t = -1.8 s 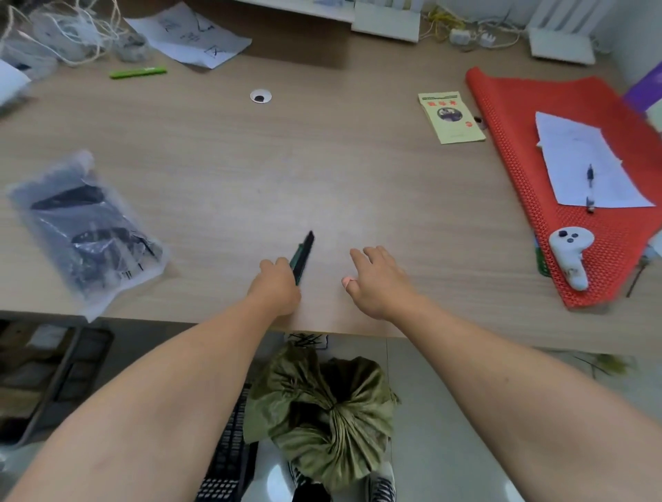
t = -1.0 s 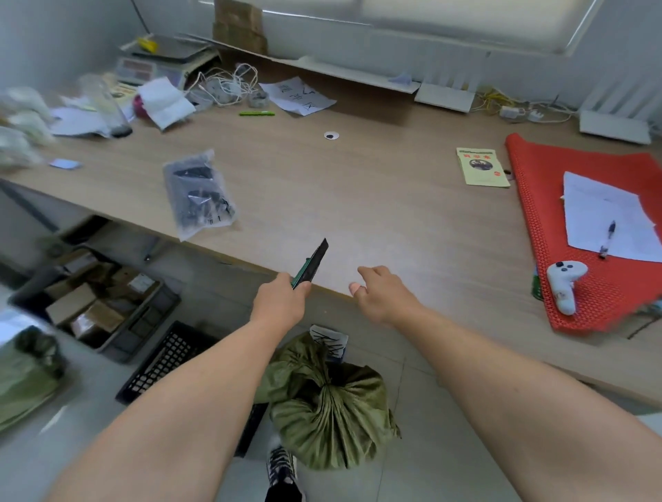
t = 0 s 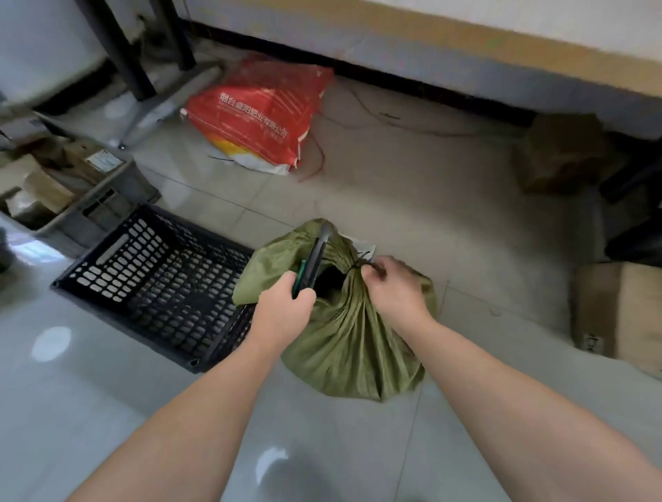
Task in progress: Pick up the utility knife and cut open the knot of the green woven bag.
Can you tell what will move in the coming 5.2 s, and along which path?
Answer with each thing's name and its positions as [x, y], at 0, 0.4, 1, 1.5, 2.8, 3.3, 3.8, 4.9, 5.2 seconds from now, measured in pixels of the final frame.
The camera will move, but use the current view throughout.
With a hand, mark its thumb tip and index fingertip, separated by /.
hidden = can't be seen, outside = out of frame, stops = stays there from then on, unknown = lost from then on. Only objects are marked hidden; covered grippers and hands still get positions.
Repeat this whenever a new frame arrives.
black and green utility knife: [309, 265] [323, 275] [344, 308] [350, 315] [360, 311] [356, 309] [360, 304] [359, 312] [359, 318]
green woven bag: [346, 326] [344, 324] [351, 320] [358, 330] [363, 333] [360, 332] [360, 330] [357, 333] [358, 338]
black zip tie: [366, 263] [365, 267] [383, 277] [387, 294] [393, 287] [384, 283] [389, 290] [391, 297] [389, 300]
left hand: [307, 295]/[299, 301] [324, 283]/[320, 300] [337, 320]/[338, 307] [342, 325]/[344, 302] [352, 326]/[349, 308] [348, 321]/[347, 307] [340, 317]/[332, 315] [351, 324]/[354, 301] [350, 330]/[351, 304]
right hand: [365, 264]/[373, 260] [348, 275]/[353, 274] [387, 275]/[366, 271] [381, 291]/[370, 278] [388, 280]/[371, 278] [379, 281]/[356, 280] [384, 282]/[358, 286] [383, 277]/[372, 291] [379, 280]/[369, 294]

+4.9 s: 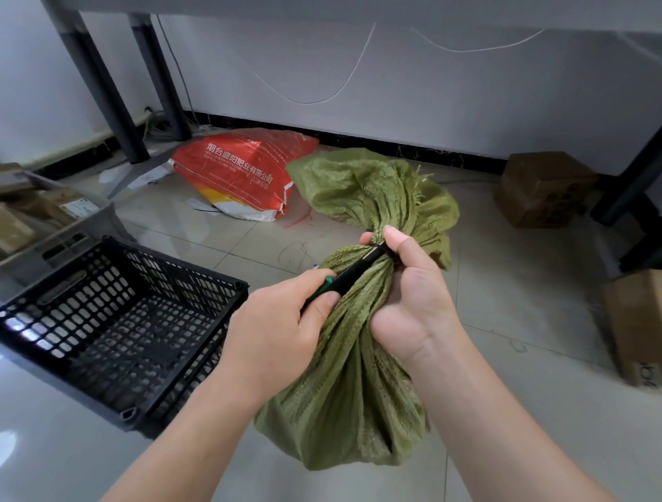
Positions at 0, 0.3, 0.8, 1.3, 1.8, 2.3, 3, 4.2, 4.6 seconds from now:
black and green utility knife: [346, 276] [347, 281] [351, 277] [344, 276] [345, 288] [334, 283] [344, 283] [295, 263] [254, 249]
green woven bag: [352, 347] [355, 355] [354, 361] [345, 364] [354, 370] [351, 371] [356, 380] [341, 358] [306, 352]
black zip tie: [391, 253] [389, 257] hidden hidden hidden hidden hidden [359, 281] [374, 256]
left hand: [336, 291]/[339, 266] [334, 297]/[335, 265] [338, 290]/[338, 273] [333, 282]/[328, 292] [354, 295]/[328, 289] [338, 299]/[299, 310] [350, 284]/[319, 314] [325, 289]/[312, 282] [279, 268]/[266, 270]
right hand: [377, 228]/[362, 243] [372, 234]/[359, 245] [378, 239]/[354, 247] [381, 243]/[357, 258] [401, 238]/[380, 258] [377, 240]/[364, 260] [388, 238]/[381, 247] [360, 241]/[330, 263] [344, 234]/[344, 280]

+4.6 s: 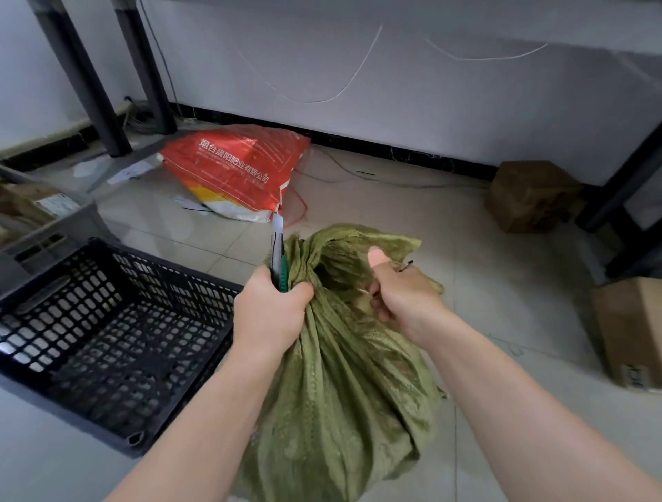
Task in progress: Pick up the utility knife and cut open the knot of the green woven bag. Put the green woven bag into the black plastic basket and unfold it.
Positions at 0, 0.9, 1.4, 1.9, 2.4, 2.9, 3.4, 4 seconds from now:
black and green utility knife: [278, 259] [243, 280] [222, 268] [203, 271] [250, 260] [310, 256] [334, 197] [366, 130]
green woven bag: [336, 367] [320, 322] [315, 312] [308, 304] [306, 311] [334, 302] [351, 265] [430, 190]
left hand: [305, 279]/[291, 281] [284, 275]/[270, 275] [274, 259]/[258, 258] [260, 254]/[246, 252] [291, 246]/[281, 246] [309, 228]/[327, 225] [341, 82]/[356, 71] outside
right hand: [371, 244]/[370, 290] [354, 263]/[348, 270] [350, 289]/[340, 292] [351, 287]/[352, 281] [336, 234]/[330, 240] [322, 233]/[320, 233] [343, 228]/[351, 226] [411, 189]/[419, 205]

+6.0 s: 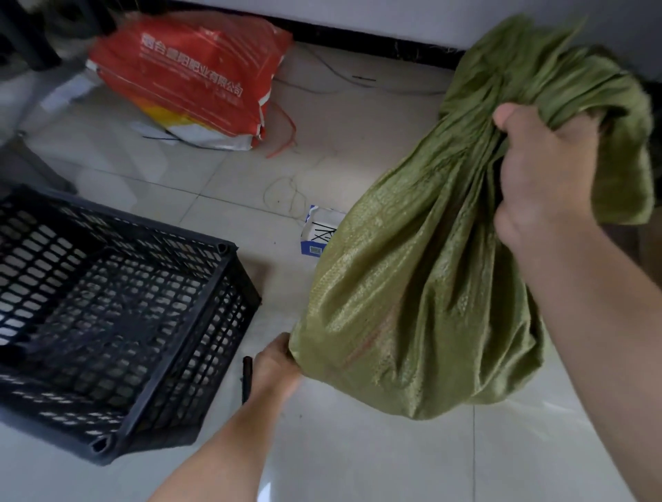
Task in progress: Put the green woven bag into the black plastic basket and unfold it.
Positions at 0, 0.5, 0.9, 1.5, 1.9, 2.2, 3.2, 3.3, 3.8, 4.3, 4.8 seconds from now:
green woven bag: hidden [494, 203] hidden hidden hidden hidden outside outside outside outside outside

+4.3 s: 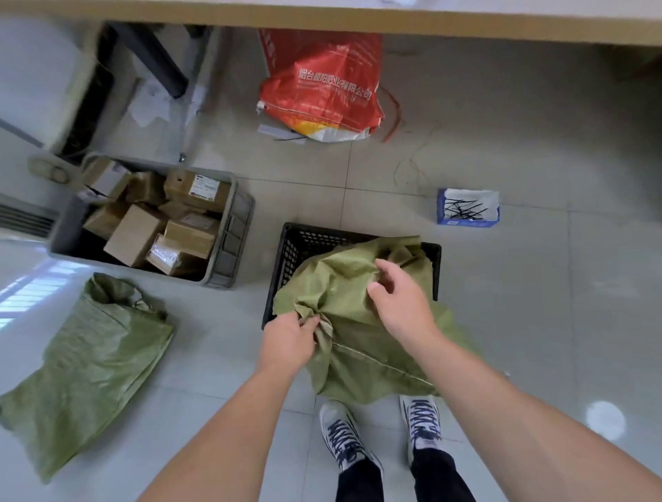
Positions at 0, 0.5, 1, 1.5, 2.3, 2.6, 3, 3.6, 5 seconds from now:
green woven bag: [357, 321] [358, 319] [352, 298] [367, 311] [371, 311] [371, 293] [377, 271] [401, 312] [452, 297]
left hand: [316, 315]/[307, 334] [280, 308]/[284, 320] [239, 275]/[246, 289] [206, 270]/[216, 296] [188, 243]/[201, 278] [180, 215]/[199, 253] [151, 185]/[182, 226] [137, 191]/[164, 248] outside
right hand: [370, 282]/[372, 260] [454, 342]/[455, 350] [489, 274]/[493, 296] [546, 281]/[554, 310] [623, 243]/[615, 283] [643, 211]/[635, 251] outside outside unknown

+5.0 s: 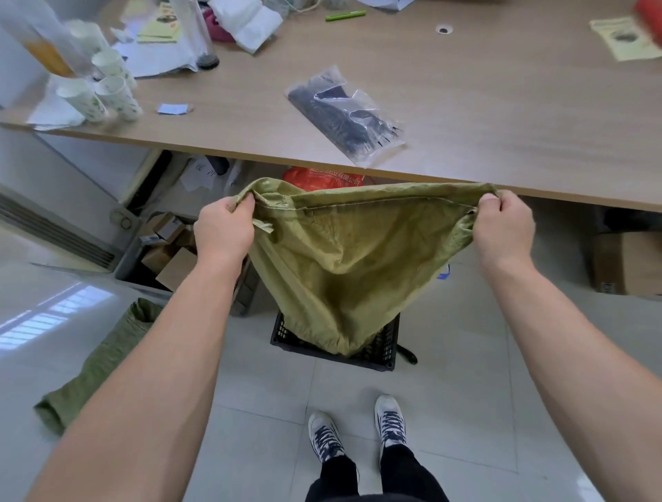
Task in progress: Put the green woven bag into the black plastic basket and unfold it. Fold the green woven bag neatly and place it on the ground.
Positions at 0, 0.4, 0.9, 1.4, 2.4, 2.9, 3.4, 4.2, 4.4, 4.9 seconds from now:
green woven bag: [352, 259] [352, 268] [347, 261] [344, 240] [345, 237] [373, 211] [395, 215] [455, 157] [472, 171] [418, 150]
left hand: [247, 192]/[254, 217] [255, 197]/[258, 221] [235, 167]/[237, 194] [207, 136]/[212, 159] [167, 148]/[175, 143] [106, 60]/[112, 51] outside outside outside outside
right hand: [493, 198]/[484, 218] [486, 203]/[479, 221] [525, 174]/[518, 198] [544, 127]/[539, 154] [566, 123]/[560, 113] outside outside outside outside outside/[527, 6]

